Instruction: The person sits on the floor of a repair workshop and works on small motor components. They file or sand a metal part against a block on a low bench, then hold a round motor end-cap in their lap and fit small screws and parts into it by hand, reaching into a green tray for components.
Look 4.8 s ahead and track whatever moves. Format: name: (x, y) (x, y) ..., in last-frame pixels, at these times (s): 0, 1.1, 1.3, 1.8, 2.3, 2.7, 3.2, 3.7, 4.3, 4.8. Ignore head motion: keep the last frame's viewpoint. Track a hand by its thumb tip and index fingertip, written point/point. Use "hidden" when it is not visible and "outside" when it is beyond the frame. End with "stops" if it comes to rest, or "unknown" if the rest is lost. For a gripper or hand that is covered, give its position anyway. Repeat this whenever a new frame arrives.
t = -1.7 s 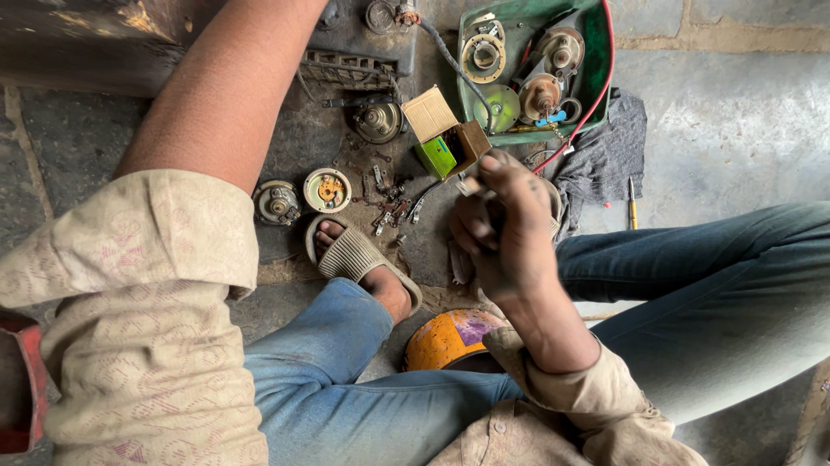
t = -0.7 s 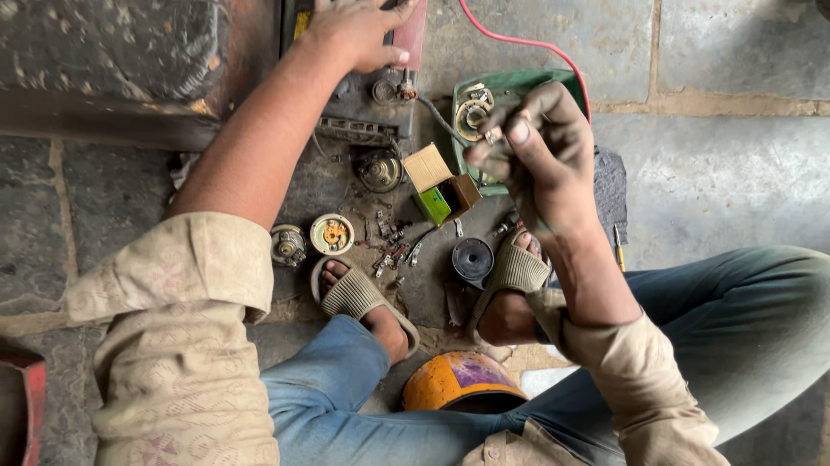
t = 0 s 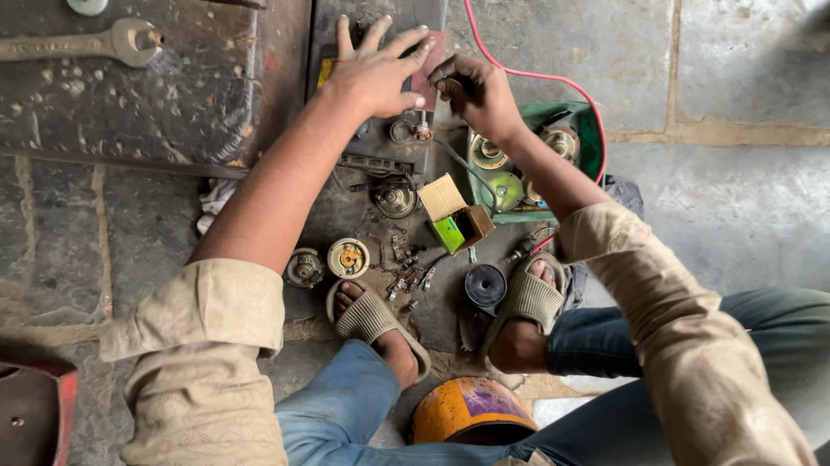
right hand: (441, 85)/(438, 80) (474, 86)/(433, 72) (479, 92)/(433, 76) (472, 92)/(431, 78) (454, 95)/(424, 73) (469, 98)/(435, 78) (479, 99)/(435, 89) (471, 88)/(429, 77) (466, 93)/(434, 82) (468, 97)/(436, 79)

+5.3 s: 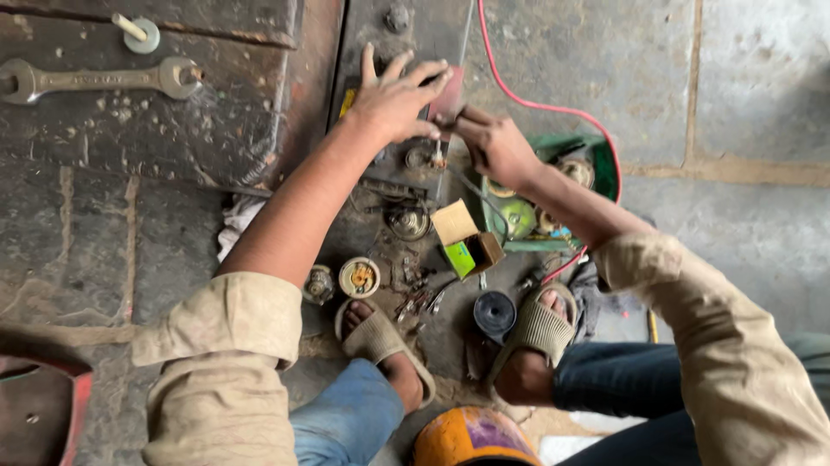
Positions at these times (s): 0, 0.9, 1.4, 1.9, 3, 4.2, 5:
small flat metal contact strip: (441, 120) (469, 97) (486, 111) hidden hidden (456, 108) (462, 103)
right hand: (479, 135)/(448, 119) (478, 107)/(468, 100) (498, 119)/(489, 116) (490, 173)/(508, 164) (535, 199)/(548, 194) (462, 109)/(461, 114) (460, 113)/(464, 122)

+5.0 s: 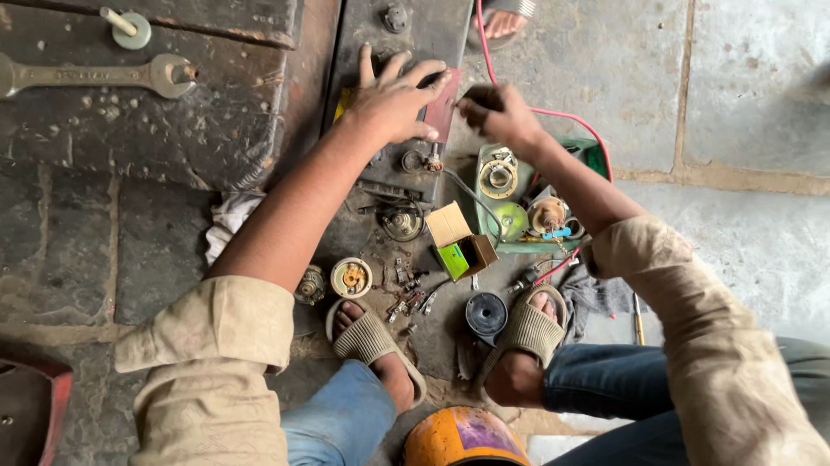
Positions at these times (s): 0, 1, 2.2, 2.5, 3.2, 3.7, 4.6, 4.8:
small flat metal contact strip: (456, 105) (464, 112) (473, 83) (476, 75) (494, 151) (463, 108) (451, 118) (446, 119)
right hand: (454, 114)/(457, 123) (466, 114)/(469, 130) (455, 99)/(464, 112) (479, 77)/(480, 88) (506, 145)/(520, 168) (472, 117)/(478, 115) (454, 107)/(468, 108) (456, 104)/(471, 99)

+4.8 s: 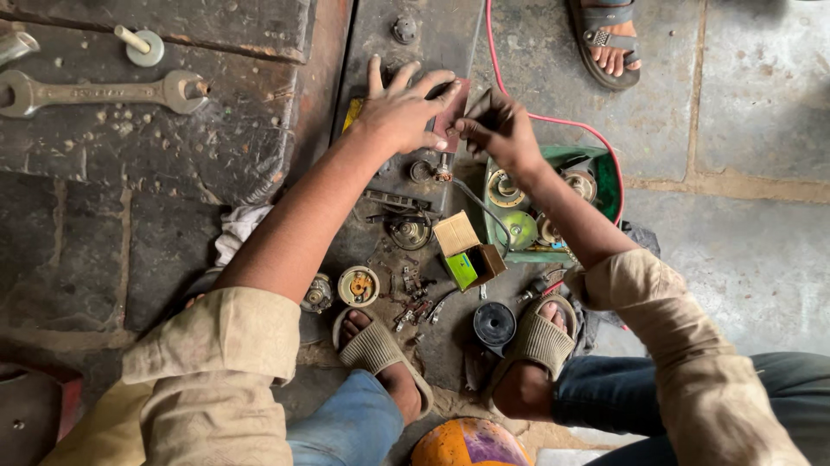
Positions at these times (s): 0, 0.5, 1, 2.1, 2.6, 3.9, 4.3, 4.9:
small flat metal contact strip: (453, 128) hidden hidden (493, 150) (489, 140) hidden hidden hidden
right hand: (462, 113)/(478, 107) (466, 115)/(483, 94) (460, 110)/(478, 97) (505, 148)/(519, 167) (498, 146)/(510, 144) (513, 288)/(503, 285) (497, 294)/(492, 291) (497, 292)/(494, 293)

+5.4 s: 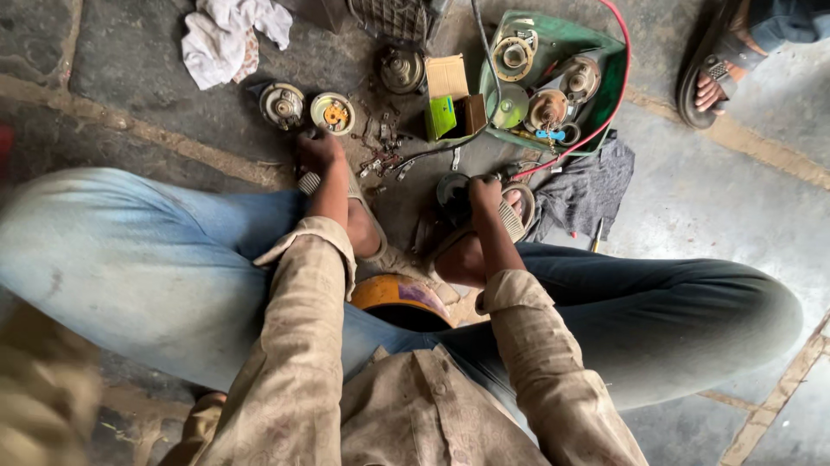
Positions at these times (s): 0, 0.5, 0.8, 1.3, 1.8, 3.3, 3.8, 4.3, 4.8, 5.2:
round cream metal housing with orange interior: (332, 114) (352, 100) (435, 105) (453, 229) (446, 214) (440, 214) (439, 221) stops
small flat metal contact strip: hidden hidden hidden hidden hidden hidden hidden (488, 206) (452, 202) hidden
left hand: (312, 102)/(301, 117) (360, 85)/(343, 79) (440, 128)/(419, 109) (427, 177)/(467, 184) (420, 183)/(449, 184) (434, 198)/(438, 187) (434, 202)/(441, 193) (431, 207)/(428, 198) (434, 205)/(436, 193) (435, 203)/(442, 198)
right hand: (472, 166)/(470, 167) (435, 152)/(425, 148) (452, 118)/(448, 114) (478, 214)/(493, 209) (475, 205)/(479, 212) (456, 239)/(454, 195) (460, 237)/(460, 211) (510, 207)/(503, 219) (445, 254)/(460, 212) (458, 253)/(451, 211)

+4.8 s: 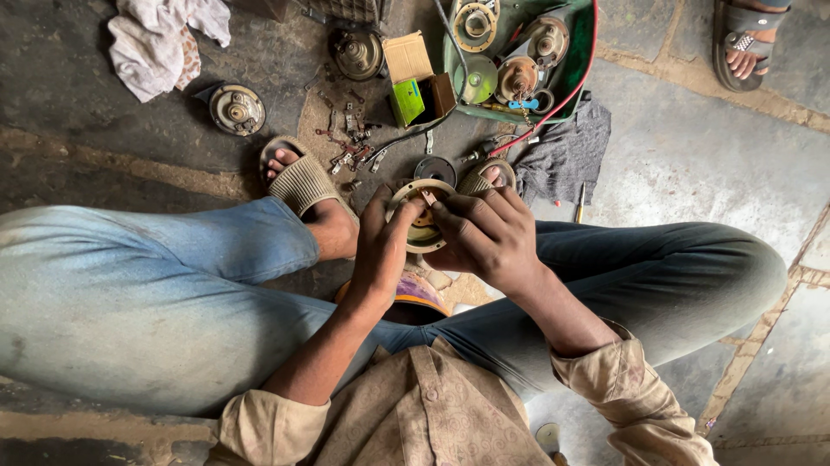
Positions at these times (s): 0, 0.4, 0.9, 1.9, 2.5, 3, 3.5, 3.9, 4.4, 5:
small flat metal contact strip: (429, 198) hidden hidden (434, 222) (421, 211) (427, 211) (431, 212) hidden hidden hidden
left hand: (411, 201)/(412, 185) (413, 199)/(419, 191) (416, 203)/(418, 201) (420, 212)/(424, 204) (404, 201)/(409, 190) (409, 205)/(415, 194) (434, 227)/(428, 194) (440, 224)/(435, 196) (434, 224)/(430, 194) (427, 222)/(426, 192)
right hand: (429, 251)/(439, 209) (443, 248)/(430, 208) (435, 249)/(428, 213) (319, 134)/(319, 120) (418, 135)/(418, 133) (467, 203)/(465, 182) (472, 205)/(467, 183) (449, 216)/(450, 197) (424, 251)/(432, 198) (429, 258)/(430, 202)

